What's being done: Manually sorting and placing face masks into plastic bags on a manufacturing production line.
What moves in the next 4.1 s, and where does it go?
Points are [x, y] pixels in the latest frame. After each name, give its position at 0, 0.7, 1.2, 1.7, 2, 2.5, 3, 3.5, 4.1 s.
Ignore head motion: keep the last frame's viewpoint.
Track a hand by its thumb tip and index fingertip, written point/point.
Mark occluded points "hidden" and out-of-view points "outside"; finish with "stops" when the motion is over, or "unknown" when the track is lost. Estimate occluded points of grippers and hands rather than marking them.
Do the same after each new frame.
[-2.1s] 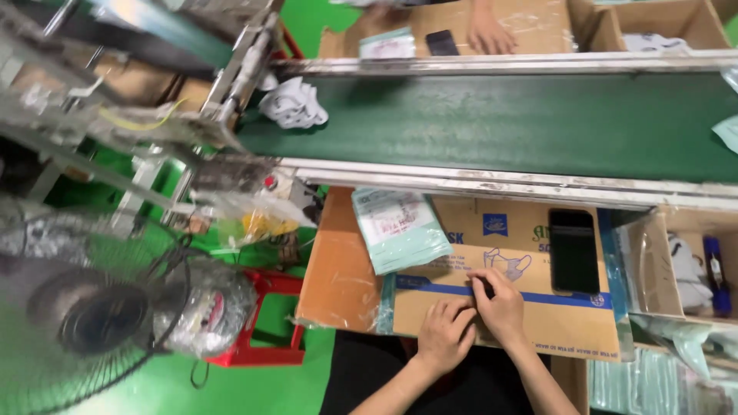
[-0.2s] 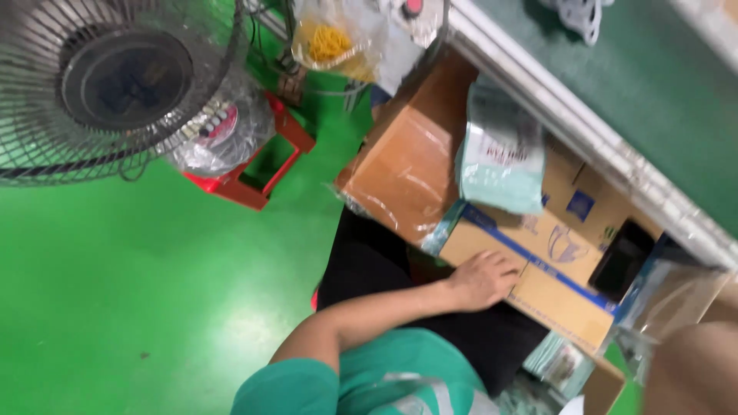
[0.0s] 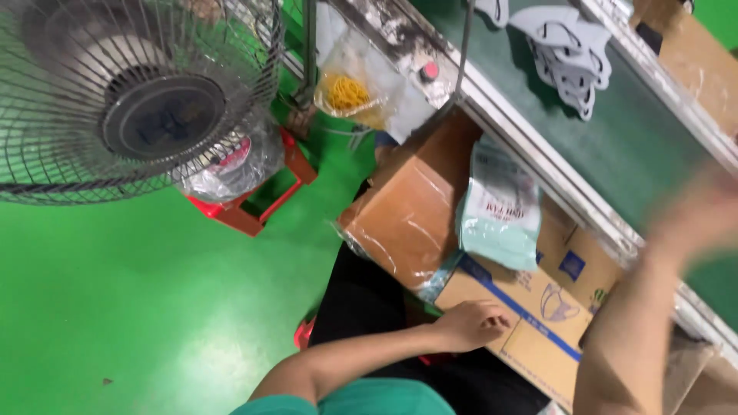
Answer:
stack of grey face masks: [567, 55] [528, 153] [578, 329] [604, 339] [620, 356] [627, 334] [603, 338] [613, 343] [617, 341]
left hand: [498, 332]/[503, 324] [543, 213]/[572, 166] [528, 317]/[564, 286] [552, 322]/[585, 303] [559, 324]/[603, 312] [566, 329]/[605, 290] [533, 333]/[571, 297] [548, 349]/[593, 289] [539, 282]/[553, 273]
right hand: [650, 120]/[700, 95] [565, 201]/[571, 179] [541, 338]/[594, 306] [563, 350]/[617, 321] [559, 345]/[632, 324] [566, 328]/[637, 321] [542, 346]/[634, 328] [539, 342]/[635, 329] [591, 348]/[608, 341]

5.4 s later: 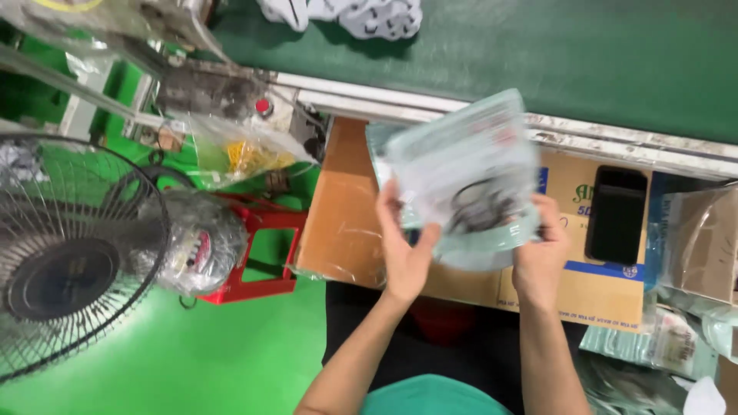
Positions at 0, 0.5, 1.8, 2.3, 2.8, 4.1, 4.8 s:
stack of grey face masks: [479, 219] [458, 177] [488, 295] [473, 281] hidden hidden hidden
mint green plastic mask bag: [464, 175] [453, 171] [493, 279] [477, 264] hidden hidden hidden
stack of grey face masks: [375, 16] [375, 16] [375, 16] [375, 16] [375, 16] [510, 269] [534, 259]
left hand: [447, 227]/[425, 195] [470, 229]/[466, 211] [468, 265]/[468, 260] [470, 243]/[467, 241] [478, 241]/[466, 197] [505, 280]/[495, 207] [501, 272]/[503, 237]
right hand: [503, 217]/[509, 208] [488, 217]/[489, 202] [529, 241]/[534, 238] [493, 265]/[492, 251] [670, 206]/[672, 192] [516, 266]/[550, 218] [558, 259]/[561, 239]

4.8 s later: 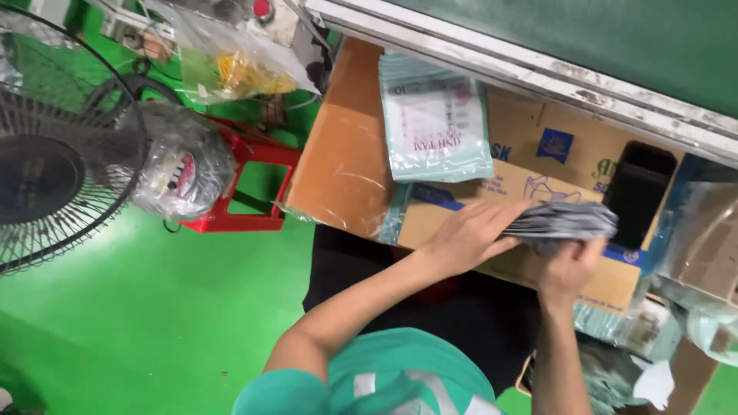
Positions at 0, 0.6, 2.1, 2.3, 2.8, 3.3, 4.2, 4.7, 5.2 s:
stack of grey face masks: [562, 222] [483, 188] [459, 152] [463, 153] [484, 203] [494, 240] [575, 215] hidden hidden
mint green plastic mask bag: [435, 121] [440, 121] [458, 134] [459, 142] [478, 201] [504, 232] [588, 207] hidden hidden
stack of grey face masks: outside outside outside outside outside outside outside outside [526, 147]
left hand: [512, 237]/[522, 201] [445, 185]/[451, 171] [465, 171]/[453, 145] [475, 191]/[471, 172] [502, 237]/[510, 203] [475, 212]/[474, 206] [484, 198]/[488, 178] [445, 206]/[451, 188] [510, 167]/[524, 124]
right hand: [569, 231]/[576, 212] [521, 183]/[516, 170] [497, 192]/[502, 173] [491, 195]/[489, 182] [512, 228]/[524, 206] [577, 208]/[579, 199] [604, 222]/[609, 208] outside [568, 170]/[577, 120]

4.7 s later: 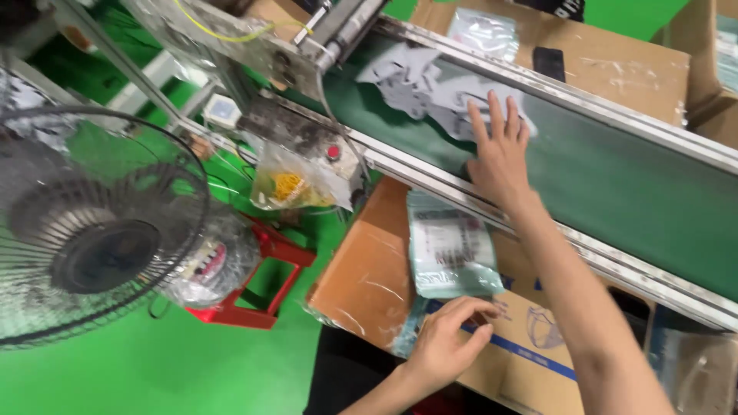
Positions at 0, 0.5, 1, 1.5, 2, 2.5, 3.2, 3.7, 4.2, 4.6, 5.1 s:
stack of grey face masks: [475, 110] [564, 290] [580, 359] [577, 346] [563, 321] [510, 316] [554, 316] [509, 304] [536, 339] [530, 373] [531, 381]
mint green plastic mask bag: [452, 248] [452, 248] [452, 248] [452, 248] [459, 250] [457, 245] [537, 271] [468, 263] [500, 320] [502, 339] [479, 351]
left hand: [486, 328]/[491, 312] [538, 300]/[552, 268] [552, 385]/[548, 309] [538, 361]/[544, 306] [478, 304]/[484, 293] [478, 300]/[486, 288] [518, 324]/[508, 300] [493, 316]/[489, 303] [531, 384]/[544, 359] [496, 334]/[497, 326] [503, 353]/[505, 347]
right hand: [478, 159]/[477, 107] [590, 311]/[597, 273] [538, 369]/[602, 321] [560, 365]/[595, 334] [576, 320]/[570, 311] [523, 311]/[519, 297] [557, 325]/[565, 315] [520, 335]/[514, 323] [530, 351]/[538, 329] [566, 343]/[577, 330] [529, 345]/[530, 344]

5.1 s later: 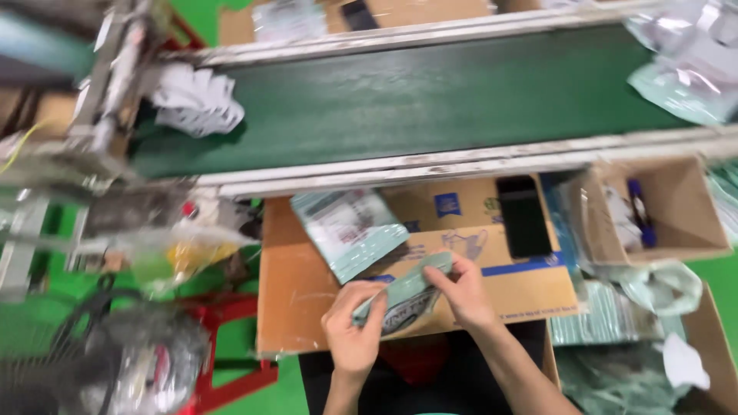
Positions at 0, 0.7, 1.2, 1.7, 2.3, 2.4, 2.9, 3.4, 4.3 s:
stack of grey face masks: [196, 100] [196, 100] [244, 101] [286, 250] [356, 322] [349, 314] [380, 332] [442, 276] [460, 277]
single grey face mask: hidden hidden hidden [270, 174] [292, 163] [281, 164] [331, 185] hidden hidden
left hand: [386, 296]/[385, 291] [364, 276]/[367, 262] [346, 295]/[351, 286] [338, 255]/[317, 226] [354, 327]/[341, 307] [353, 321]/[339, 300] [378, 323]/[363, 307] [444, 292]/[410, 245] [465, 303]/[438, 250]
right hand: [429, 271]/[430, 269] [575, 169]/[574, 167] [292, 138]/[244, 105] [375, 243]/[335, 231] [327, 170]/[322, 164] [330, 176]/[320, 168] [354, 188]/[346, 178] [456, 300]/[468, 227] [460, 299]/[495, 237]

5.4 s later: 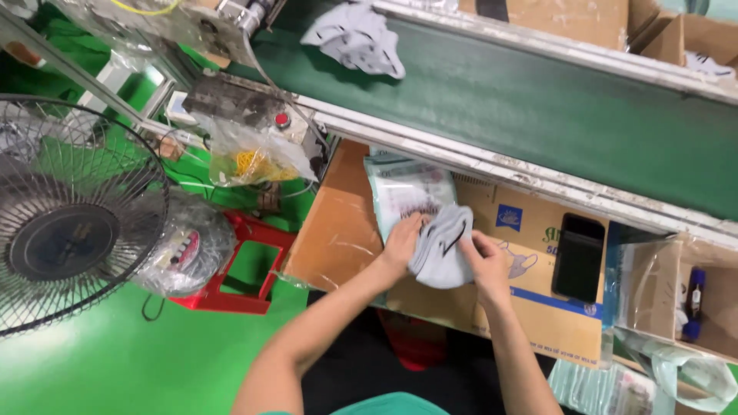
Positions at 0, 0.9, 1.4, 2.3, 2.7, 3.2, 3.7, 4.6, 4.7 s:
stack of grey face masks: [443, 247] [451, 261] [444, 245] [476, 271] [478, 313] [469, 310] hidden hidden hidden
mint green plastic mask bag: [409, 196] [444, 214] [422, 210] [504, 275] [497, 303] [488, 298] hidden hidden hidden
stack of grey face masks: [355, 39] [355, 39] [355, 39] [355, 39] [355, 39] [355, 39] [355, 39] [458, 199] [497, 226]
left hand: [428, 244]/[427, 230] [446, 262]/[437, 236] [433, 248]/[423, 228] [456, 274]/[466, 262] [442, 270]/[448, 264] [468, 288]/[467, 281] [393, 190]/[357, 161] [413, 207]/[421, 184] [447, 232]/[453, 211]
right hand: [466, 241]/[462, 232] [474, 262]/[490, 242] [465, 271]/[456, 259] [509, 271]/[532, 251] [528, 264]/[529, 259] [493, 284]/[493, 277] unknown

